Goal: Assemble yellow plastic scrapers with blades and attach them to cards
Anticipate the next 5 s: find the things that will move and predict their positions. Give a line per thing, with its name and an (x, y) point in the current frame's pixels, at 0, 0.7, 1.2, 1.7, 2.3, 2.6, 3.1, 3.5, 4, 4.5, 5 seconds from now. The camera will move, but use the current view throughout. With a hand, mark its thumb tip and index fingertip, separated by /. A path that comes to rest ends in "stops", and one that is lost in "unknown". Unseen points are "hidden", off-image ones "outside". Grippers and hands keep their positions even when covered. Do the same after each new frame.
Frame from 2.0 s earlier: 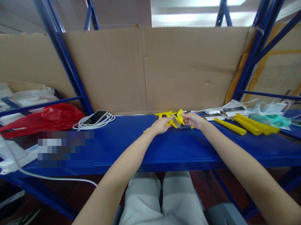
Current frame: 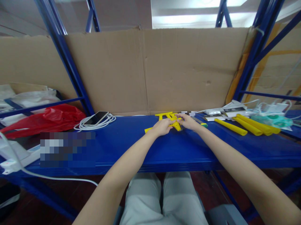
yellow scraper clamp plate: (176, 124) (179, 123) (175, 119) (174, 118) (174, 117) (174, 118) (175, 118) stops
left hand: (171, 127)/(175, 122) (174, 126)/(178, 122) (170, 123)/(173, 118) (169, 123)/(172, 117) (168, 122)/(172, 115) (169, 123)/(172, 116) (169, 123)/(173, 117) stops
right hand: (176, 121)/(173, 117) (179, 118)/(179, 118) (176, 119)/(177, 119) (176, 120)/(179, 120) (176, 118)/(175, 120) (175, 120)/(177, 120) (175, 122)/(175, 122) (175, 123)/(175, 123) (175, 124)/(177, 124) (175, 121)/(177, 121) (175, 119)/(178, 120)

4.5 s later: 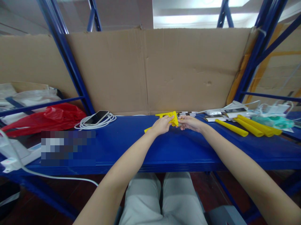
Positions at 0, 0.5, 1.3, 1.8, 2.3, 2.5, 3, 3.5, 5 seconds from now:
yellow scraper clamp plate: (175, 119) (176, 120) (178, 120) (181, 125) stops
metal scraper blade: hidden hidden (183, 128) (184, 125) (185, 122) (180, 120) (179, 124) (180, 124) (176, 117)
left hand: (170, 123)/(174, 118) (171, 125)/(175, 119) (171, 126)/(173, 121) (168, 127)/(169, 125) (170, 128)/(172, 125) (171, 128)/(173, 123) (172, 127)/(175, 122) (172, 126)/(177, 121) (170, 122)/(177, 120)
right hand: (176, 121)/(177, 121) (175, 119)/(179, 120) (178, 119)/(176, 118) (179, 123)/(181, 124) (184, 118)/(181, 117) (179, 119)/(178, 114) (176, 122)/(177, 117) (176, 120)/(179, 120) (175, 122)/(179, 123)

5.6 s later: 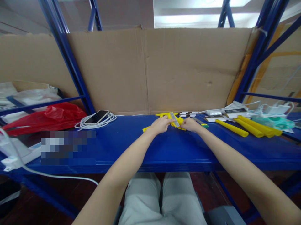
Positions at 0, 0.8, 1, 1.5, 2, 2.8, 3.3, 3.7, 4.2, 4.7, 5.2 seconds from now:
yellow plastic scraper handle: (170, 119) (171, 123) (171, 123) (172, 124) (173, 124) (174, 124) (175, 125) (176, 126) stops
yellow scraper clamp plate: (181, 126) (181, 117) (179, 118) (177, 120) (176, 121) (179, 122) (180, 122) (180, 124) (180, 125) (180, 125) (181, 128)
metal scraper blade: (174, 119) (175, 120) (177, 122) hidden hidden (182, 122) (184, 123) (184, 123) (183, 124) (183, 124) hidden
left hand: (169, 124)/(174, 120) (169, 124)/(174, 118) (170, 125)/(174, 114) (172, 126)/(174, 114) (171, 126)/(175, 118) (174, 125)/(179, 120) (175, 126)/(180, 122) (174, 127)/(179, 122) (174, 127)/(178, 123) (174, 128)/(179, 124) (175, 130)/(180, 127)
right hand: (181, 126)/(183, 129) (184, 117)/(186, 119) (181, 116)/(184, 119) (178, 119)/(180, 122) (177, 120)/(180, 121) (179, 115)/(180, 117) (183, 117)/(182, 117) (196, 123)/(190, 120) (193, 122)/(190, 122) (193, 124)/(192, 125) (180, 120)/(181, 121)

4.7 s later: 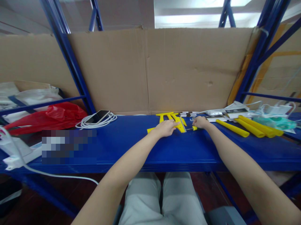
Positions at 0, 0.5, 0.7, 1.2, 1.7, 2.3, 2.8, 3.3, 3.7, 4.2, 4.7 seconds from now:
yellow plastic scraper handle: (176, 126) (177, 128) (177, 128) (177, 128) (177, 128) (177, 128) (176, 126) (175, 125) (174, 123) (174, 123) (161, 122)
yellow scraper clamp plate: (181, 125) (181, 128) (181, 128) (182, 129) (182, 128) (181, 128) (180, 125) (180, 125) (179, 121) (179, 121) (168, 110)
left hand: (175, 128)/(179, 124) (175, 130)/(180, 127) (175, 130)/(180, 127) (175, 130)/(180, 127) (175, 129)/(180, 125) (175, 129)/(180, 126) (175, 128)/(179, 124) (175, 125)/(177, 125) (174, 125)/(176, 117) (172, 125)/(175, 116) (168, 119)/(170, 113)
right hand: (194, 124)/(193, 125) (180, 120)/(181, 121) (180, 121)/(180, 122) (180, 121)/(179, 123) (180, 120)/(179, 121) (180, 120)/(179, 122) (180, 118)/(179, 114) (178, 122)/(175, 121) (178, 121)/(175, 120) (178, 121)/(177, 120) (190, 115)/(187, 115)

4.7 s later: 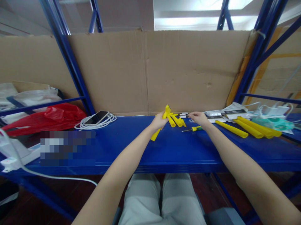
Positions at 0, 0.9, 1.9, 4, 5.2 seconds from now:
yellow plastic scraper handle: (161, 122) (162, 128) stops
left hand: (168, 120)/(169, 114) (171, 126)/(170, 123) (171, 126)/(171, 123) (175, 125)/(170, 122) (174, 123)/(169, 121)

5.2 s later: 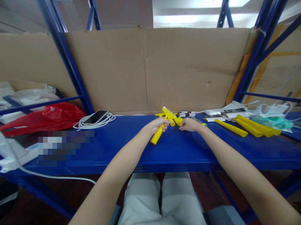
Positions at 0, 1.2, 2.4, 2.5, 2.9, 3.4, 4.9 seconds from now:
right hand: (180, 128)/(181, 130) (179, 122)/(180, 122) (174, 117)/(177, 117) (175, 117)/(177, 118) (176, 117)/(177, 118) (176, 116)/(179, 116) (177, 116)/(176, 118)

